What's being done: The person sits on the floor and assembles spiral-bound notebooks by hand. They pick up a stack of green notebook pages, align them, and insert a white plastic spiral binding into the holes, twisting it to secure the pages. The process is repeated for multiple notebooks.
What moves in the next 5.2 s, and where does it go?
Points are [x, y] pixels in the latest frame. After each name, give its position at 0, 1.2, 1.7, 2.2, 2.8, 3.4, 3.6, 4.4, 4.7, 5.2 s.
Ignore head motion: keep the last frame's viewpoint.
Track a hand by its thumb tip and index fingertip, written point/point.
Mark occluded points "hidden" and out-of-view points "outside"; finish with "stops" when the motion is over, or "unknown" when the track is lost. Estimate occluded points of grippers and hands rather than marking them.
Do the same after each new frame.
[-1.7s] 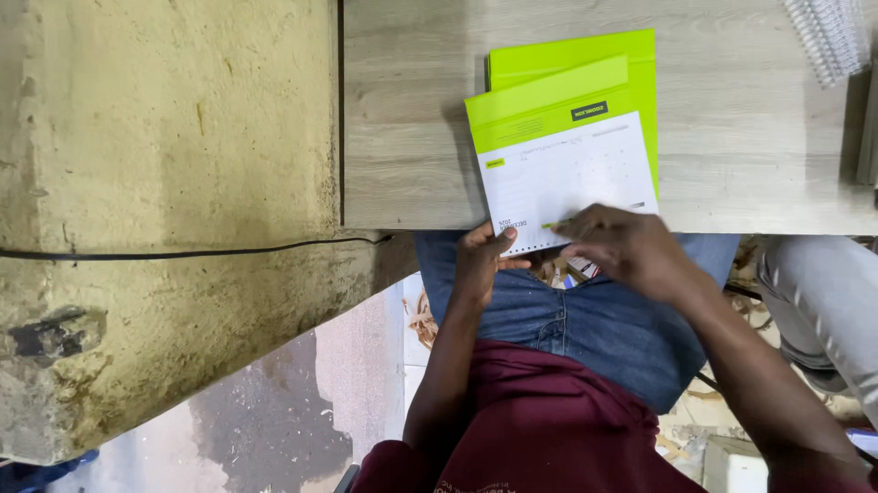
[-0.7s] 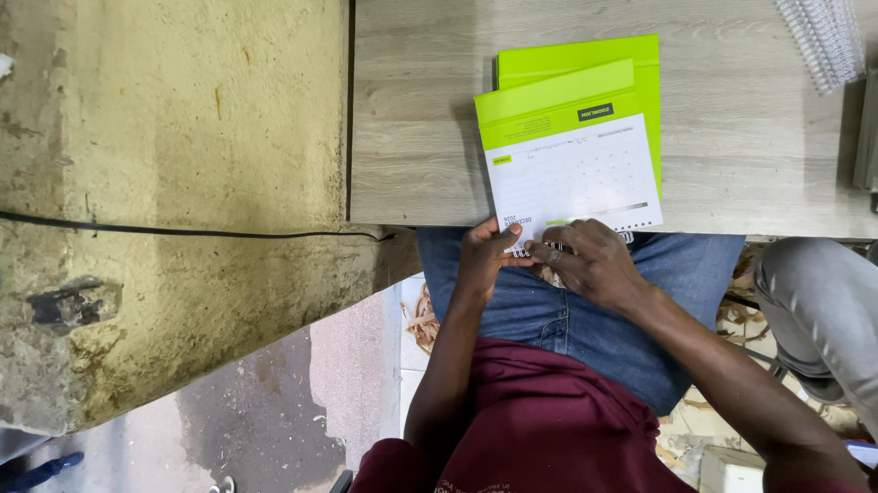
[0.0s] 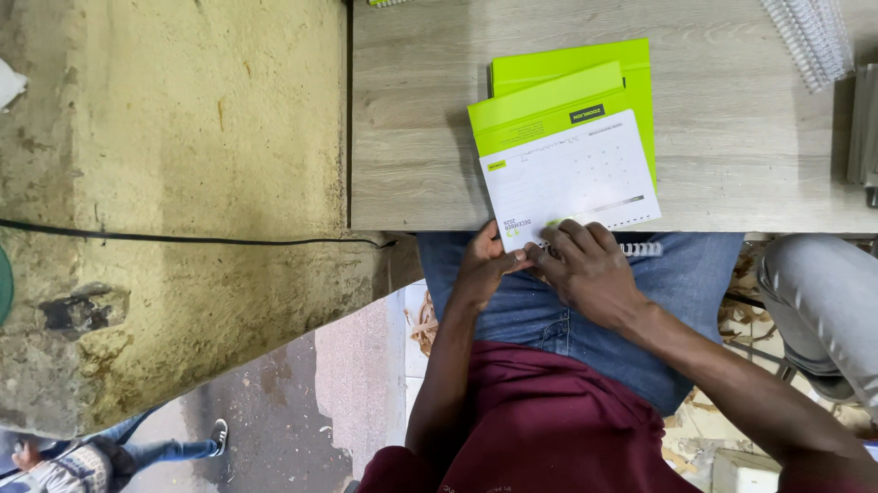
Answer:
white spiral binding: [624, 249] [591, 240] [587, 239] [585, 239] [573, 246] [569, 246] stops
left hand: [531, 251]/[521, 220] [528, 250]/[527, 250] [524, 243]/[529, 256] [530, 243]/[530, 253] [545, 245]/[542, 261] [562, 242]/[559, 258] [567, 244]/[562, 262] [601, 241]/[591, 266] [599, 242]/[591, 266] [610, 236]/[605, 268]
right hand: [538, 265]/[529, 255] [523, 240]/[538, 270] [538, 240]/[549, 268] [547, 243]/[553, 267] [566, 241]/[574, 268] [574, 238]/[570, 253] [584, 242]/[582, 256] [625, 236]/[622, 251] [635, 235]/[630, 247] [633, 225]/[622, 258]

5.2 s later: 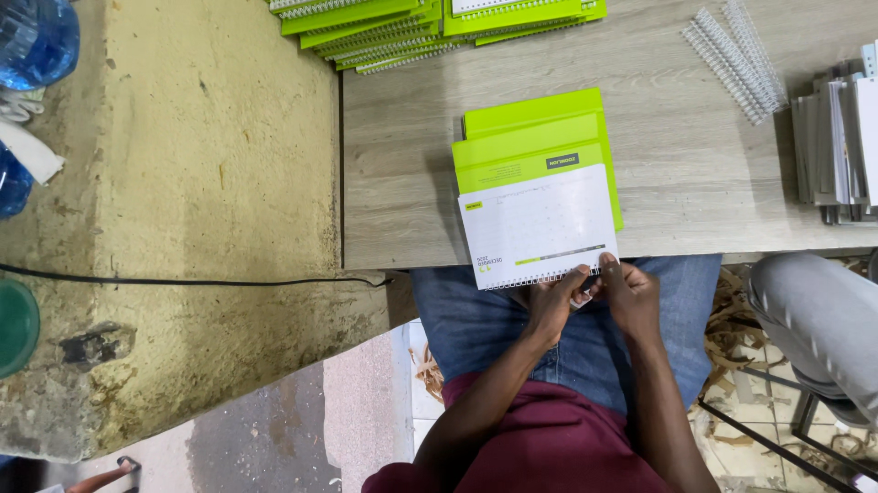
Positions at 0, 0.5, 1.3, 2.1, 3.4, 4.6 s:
desk calendar with white pages and green cover: [535, 201] [532, 207] [529, 200] [553, 302] outside outside
white spiral binding: [546, 279] [543, 282] [542, 280] [458, 301] hidden hidden
green calendar cover: [535, 114] [535, 114] [535, 114] [535, 114] [540, 164] [563, 160]
left hand: [586, 265]/[584, 296] [590, 264]/[589, 283] [486, 283]/[487, 292] [477, 295]/[475, 293] [605, 249]/[606, 226] outside
right hand: [604, 253]/[597, 285] [595, 264]/[595, 284] [584, 258]/[577, 282] [709, 307]/[632, 292] [865, 143]/outside outside

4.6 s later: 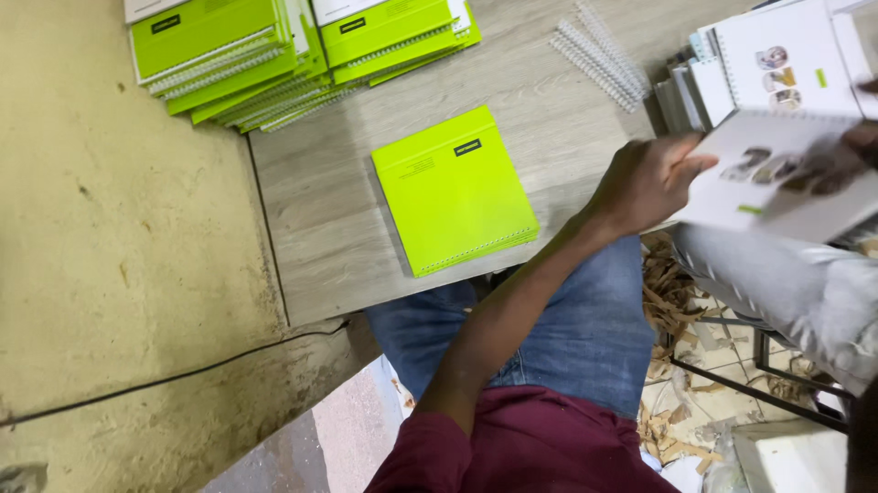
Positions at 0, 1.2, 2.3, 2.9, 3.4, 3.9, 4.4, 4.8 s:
set of white calendar pages: [775, 175] [460, 247] [470, 211] [452, 202] [443, 217] [453, 238] [455, 242] [458, 246]
green calendar cover: [454, 189] [443, 185] [461, 150] [430, 129] [415, 165] [428, 189] [428, 191] [431, 195]
bunch of white spiral bindings: [602, 58] [602, 58] [602, 58] [602, 58] [602, 58] [583, 58] [555, 72] [530, 85]
left hand: [705, 162]/[711, 160] [421, 294]/[427, 291] [427, 243]/[425, 228] [411, 232]/[394, 209] [416, 280]/[417, 260] [427, 292]/[430, 279] [428, 295]/[433, 287] [432, 303]/[435, 287]
right hand: [841, 139]/[830, 133] [523, 244]/[529, 220] [514, 208]/[519, 203] [491, 192]/[496, 161] [559, 68]/[551, 73] [576, 85]/[610, 66] unknown

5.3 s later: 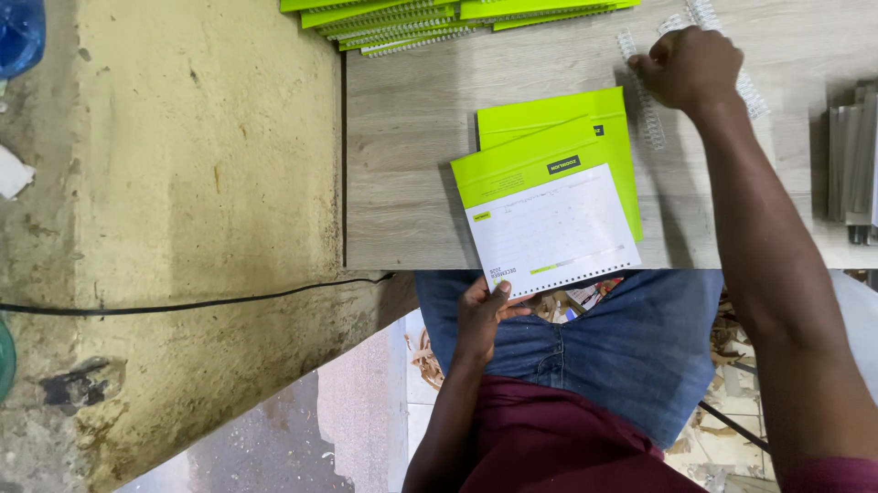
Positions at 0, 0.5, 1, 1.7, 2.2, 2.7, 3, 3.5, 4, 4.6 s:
white spiral binding: [642, 90] [628, 183] [612, 284] [580, 275] [584, 283] [580, 285] [577, 287] [579, 287] [576, 293] [563, 287]
left hand: [508, 284]/[511, 267] [511, 276]/[517, 272] [511, 277]/[515, 273] [519, 291]/[509, 264] [517, 296]/[507, 277] [517, 293]/[508, 281] [526, 300]/[514, 288] [523, 300]/[519, 302] [525, 296]/[521, 300] [565, 289]/[561, 305]
right hand: [638, 60]/[654, 68] [565, 290]/[541, 286] [542, 305]/[527, 303] [525, 320]/[542, 334] [534, 289]/[539, 304] [528, 285]/[536, 308] [525, 283]/[533, 305] [529, 283]/[533, 300] [563, 294]/[559, 307] [580, 281]/[578, 297]

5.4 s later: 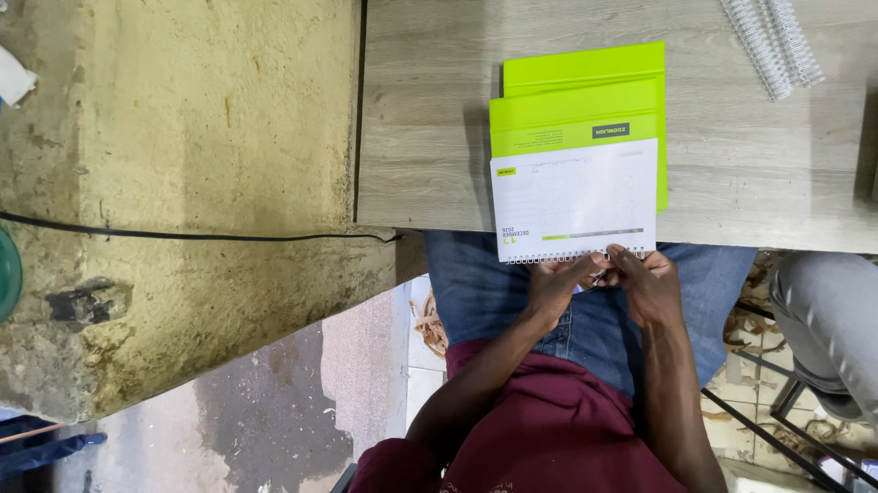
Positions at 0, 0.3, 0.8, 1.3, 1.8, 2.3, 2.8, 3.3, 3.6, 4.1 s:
set of white calendar pages: [575, 200] [574, 195] [577, 201] [574, 196] [582, 196] [593, 196] [592, 197] [585, 205] stops
green calendar cover: [573, 125] [576, 123] [576, 130] [573, 122] [580, 122] [585, 125] [582, 128] [584, 130] [583, 132] [592, 125]
white spiral binding: [575, 256] [575, 253] [576, 260] [572, 255] [581, 252] [593, 255] [602, 254] [589, 265] [584, 267] [589, 273]
left hand: [599, 252]/[596, 266] [615, 246]/[612, 262] [610, 261]/[601, 256] [609, 241]/[605, 253] [579, 248]/[578, 267] [575, 257]/[568, 265] [563, 259]/[557, 268] [553, 258]/[544, 263] [550, 257]/[542, 260] [547, 262]/[533, 267]
right hand: [612, 249]/[614, 259] [634, 244]/[635, 257] [645, 245]/[638, 263] [626, 242]/[628, 263] [614, 248]/[615, 260] [615, 243]/[615, 268] [590, 252]/[592, 268] [648, 246]/[642, 262] [637, 258]/[630, 261] [644, 257]/[638, 274]

